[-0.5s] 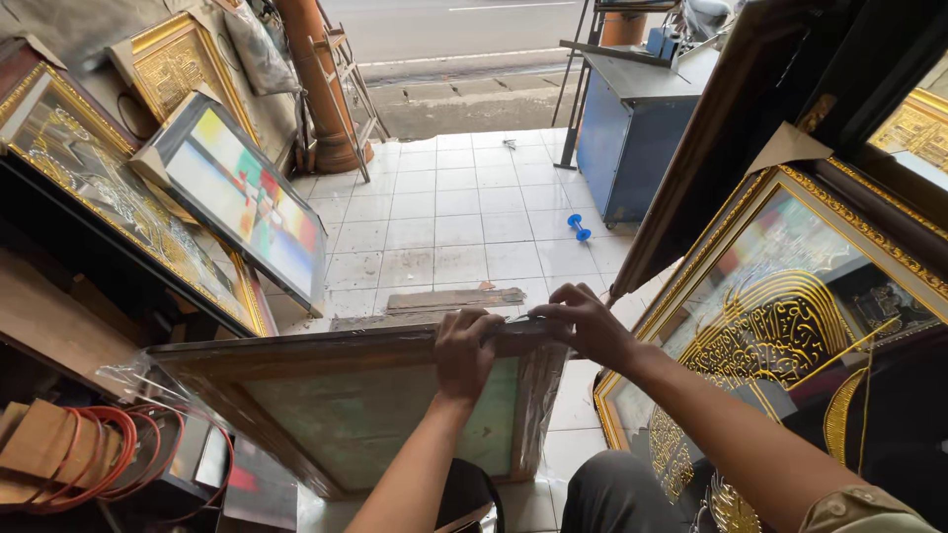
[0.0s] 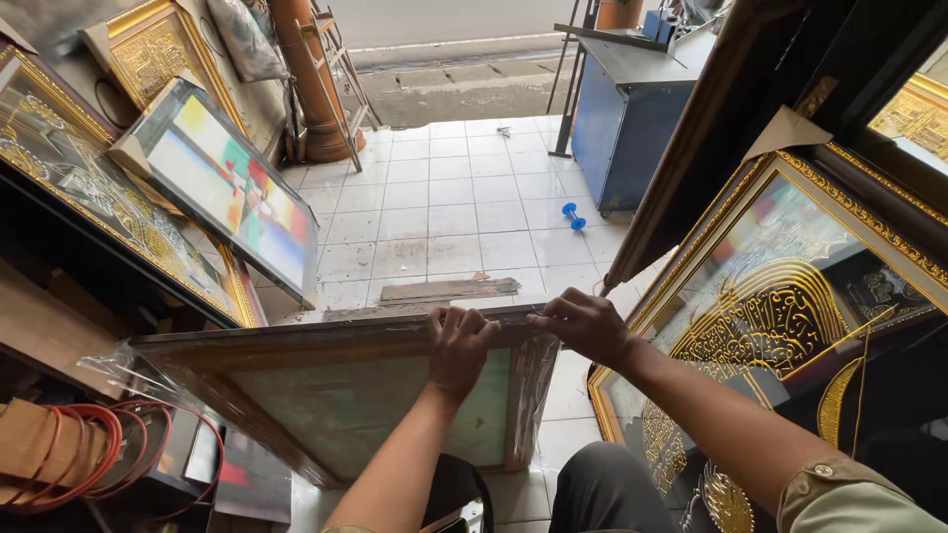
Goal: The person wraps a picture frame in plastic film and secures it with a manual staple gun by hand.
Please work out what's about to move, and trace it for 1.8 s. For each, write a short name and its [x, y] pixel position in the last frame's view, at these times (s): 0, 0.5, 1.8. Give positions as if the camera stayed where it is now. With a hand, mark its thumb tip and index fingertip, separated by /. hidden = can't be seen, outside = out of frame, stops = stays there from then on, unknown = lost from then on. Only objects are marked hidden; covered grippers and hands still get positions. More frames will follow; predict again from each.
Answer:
left hand: [494, 326]/[490, 335] [501, 327]/[500, 326] [499, 325]/[503, 320]
right hand: [541, 319]/[536, 324] [517, 319]/[512, 308] [521, 318]/[514, 316]

